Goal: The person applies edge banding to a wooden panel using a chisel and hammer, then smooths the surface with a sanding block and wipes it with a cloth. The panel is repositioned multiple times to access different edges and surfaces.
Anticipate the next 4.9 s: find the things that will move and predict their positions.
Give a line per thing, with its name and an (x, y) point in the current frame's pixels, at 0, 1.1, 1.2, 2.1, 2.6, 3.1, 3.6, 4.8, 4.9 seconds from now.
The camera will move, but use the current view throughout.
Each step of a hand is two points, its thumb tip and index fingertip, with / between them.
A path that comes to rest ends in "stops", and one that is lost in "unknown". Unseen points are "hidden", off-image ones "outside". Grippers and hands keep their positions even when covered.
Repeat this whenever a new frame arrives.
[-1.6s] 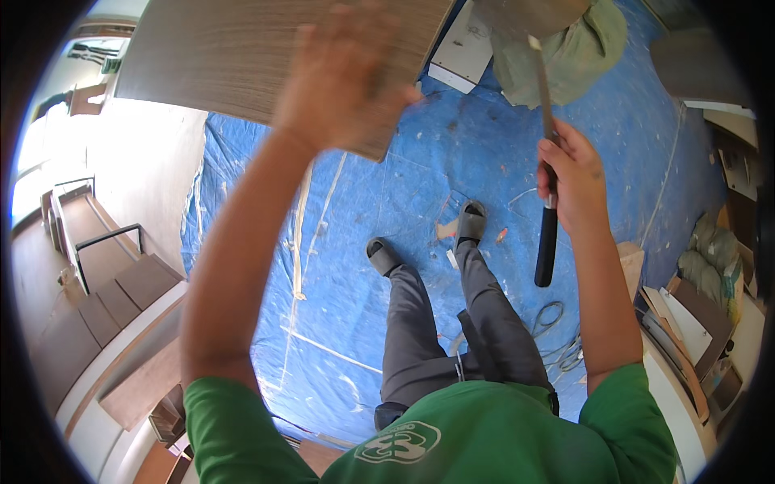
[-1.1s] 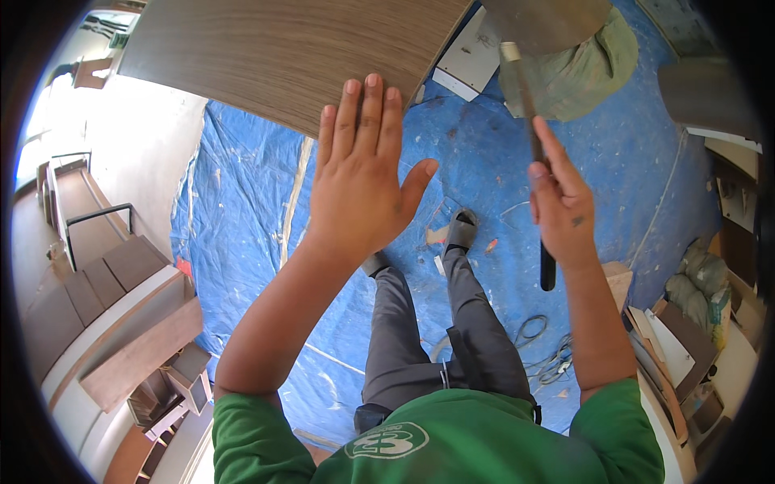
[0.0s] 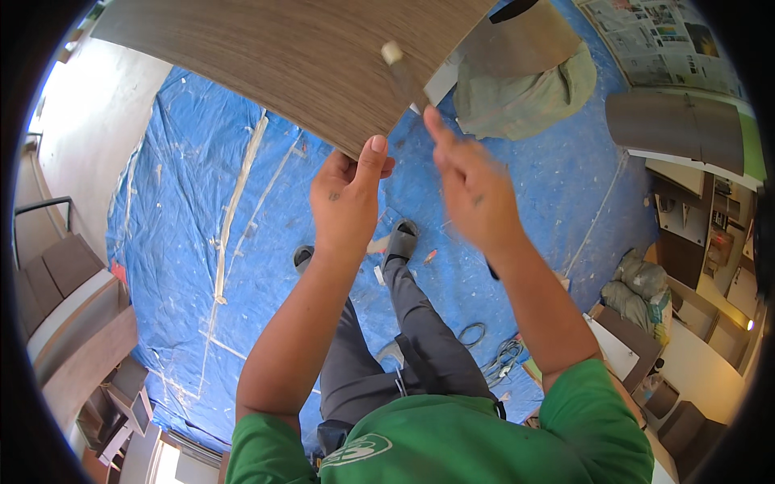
black-handled flat file: (438, 139) (414, 134) (441, 118) (445, 133) (425, 166) (512, 189) (496, 148) (460, 91) (460, 86)
left hand: (374, 132)/(380, 151) (371, 130)/(374, 139) (378, 130)/(377, 139) (377, 128)/(375, 139) (362, 141)/(348, 148) (447, 130)/(449, 62) (415, 192)/(438, 148) outside outside
right hand: (439, 156)/(429, 114) (419, 158)/(405, 116) (436, 125)/(424, 81) (441, 131)/(431, 89) (423, 182)/(418, 138) (518, 149)/(507, 131) (496, 116)/(496, 85) (447, 87)/(443, 50) (450, 82)/(445, 46)

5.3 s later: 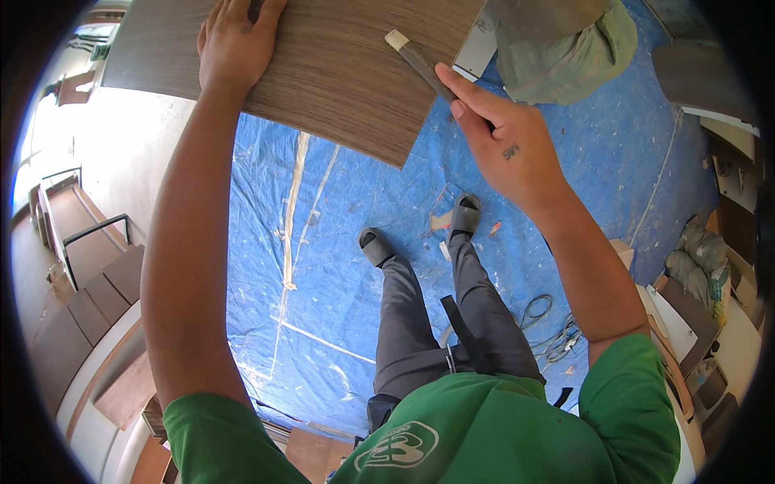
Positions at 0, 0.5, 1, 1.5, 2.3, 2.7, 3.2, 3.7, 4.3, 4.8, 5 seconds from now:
black-handled flat file: (463, 106) (457, 109) (453, 159) (433, 149) (426, 155) (425, 179) (432, 189) (436, 136) (436, 150) (436, 198) (467, 131)
right hand: (454, 109)/(439, 68) (452, 114)/(434, 73) (447, 154)/(432, 116) (433, 152)/(411, 110) (426, 161)/(405, 116) (423, 181)/(403, 139) (433, 189)/(415, 147) (436, 142)/(418, 96) (435, 161)/(418, 116) (434, 192)/(416, 153) (454, 122)/(445, 82)

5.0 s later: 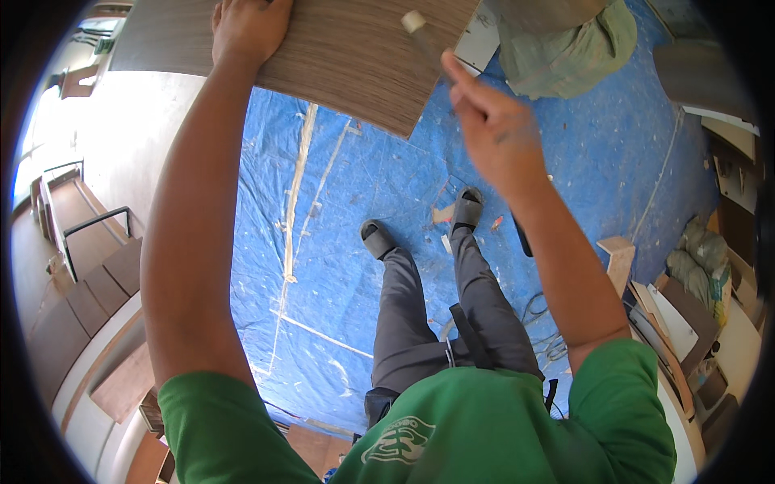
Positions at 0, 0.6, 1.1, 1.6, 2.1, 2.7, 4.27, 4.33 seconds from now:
black-handled flat file: (466, 109) (546, 178) (478, 178) (396, 173) (381, 199) (389, 201) (597, 311) (593, 309)
left hand: outside (476, 256)/(490, 214) (439, 178)/(433, 143) (375, 131)/(407, 131) (368, 137)/(405, 120) (366, 137)/(407, 119) (460, 56)/(471, 15) (442, 126)/(457, 84)
right hand: (454, 100)/(445, 62) (542, 128)/(544, 94) (488, 137)/(485, 93) (441, 125)/(419, 89) (438, 157)/(419, 121) (443, 161)/(424, 126) (562, 268)/(561, 249) (559, 272)/(559, 252)

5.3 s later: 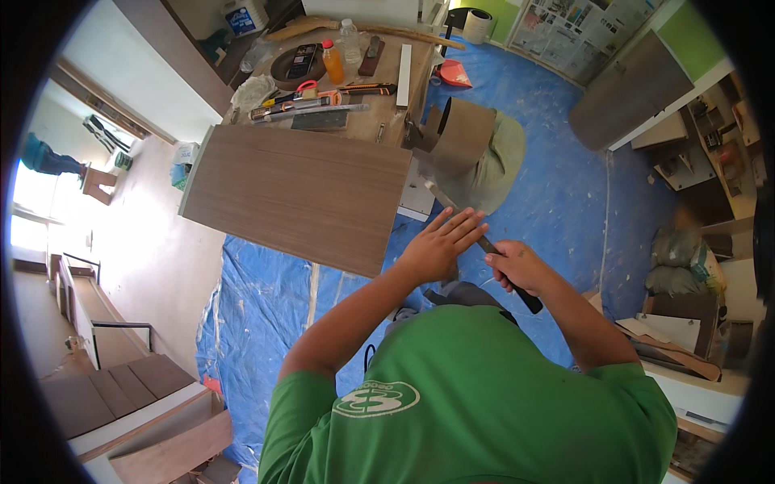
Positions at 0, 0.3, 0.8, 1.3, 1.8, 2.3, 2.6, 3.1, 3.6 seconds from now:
black-handled flat file: (484, 244) (529, 213) (469, 107) (383, 87) (371, 101) (378, 97) stops
left hand: (454, 251)/(480, 224) (448, 238)/(447, 212) (423, 216)/(421, 234) (461, 251)/(446, 242) (458, 265)/(445, 265) (460, 267)/(442, 271) (481, 213)/(462, 203) (486, 190)/(473, 181) (672, 138)/(663, 94)
right hand: (487, 256)/(493, 267) (530, 225)/(537, 234) (474, 123)/(477, 125) (393, 98)/(391, 94) (367, 107)/(367, 104) (376, 108)/(376, 103) (452, 184)/(452, 193) (529, 127)/(489, 154) (486, 175)/(476, 166)

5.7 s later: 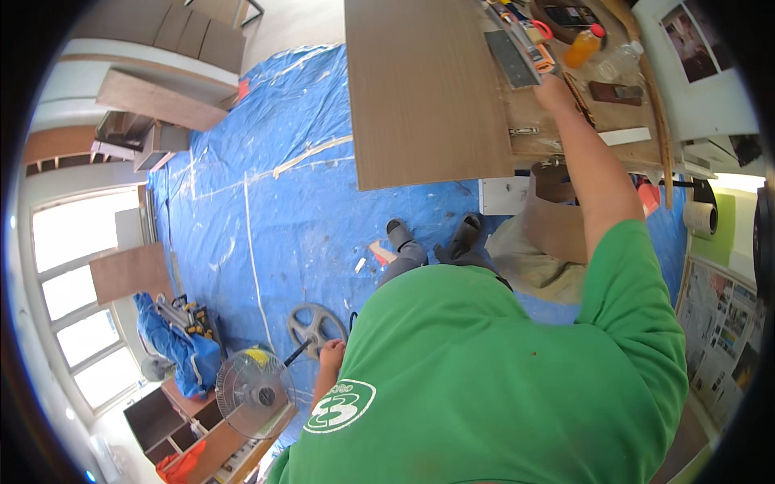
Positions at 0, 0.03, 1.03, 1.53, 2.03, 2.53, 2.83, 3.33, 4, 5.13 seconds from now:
long flat steel blade: (518, 46) (514, 46) (529, 223) (447, 289) (488, 200) (472, 194) (473, 196) (453, 199) (431, 202) hidden
left hand: (342, 340)/(340, 338) (343, 346)/(341, 344) (366, 201)/(385, 172) (380, 161)/(402, 145) (426, 95)/(434, 68) stops
right hand: (537, 85)/(541, 80) (534, 85)/(537, 80) (506, 258)/(498, 260) (436, 287)/(441, 280) (486, 202)/(484, 197) (493, 192)/(486, 183) (497, 189)/(495, 183) (495, 187)/(497, 187) (432, 208)/(438, 204) (386, 211)/(392, 201)

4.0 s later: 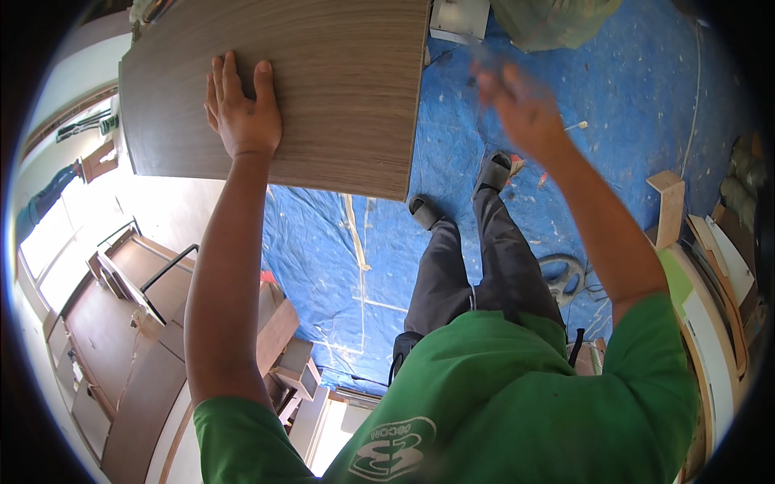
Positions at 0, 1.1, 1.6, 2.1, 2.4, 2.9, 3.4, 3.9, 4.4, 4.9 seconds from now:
long flat steel blade: (482, 73) hidden hidden (469, 218) (518, 65) (505, 91) (491, 120) (490, 146) (488, 173) (485, 200)
right hand: (480, 87)/(474, 78) (460, 165)/(447, 149) outside (447, 225)/(430, 219) (488, 35)/(488, 39) outside (457, 121)/(457, 116) outside outside/(491, 5) (460, 199)/(439, 189)

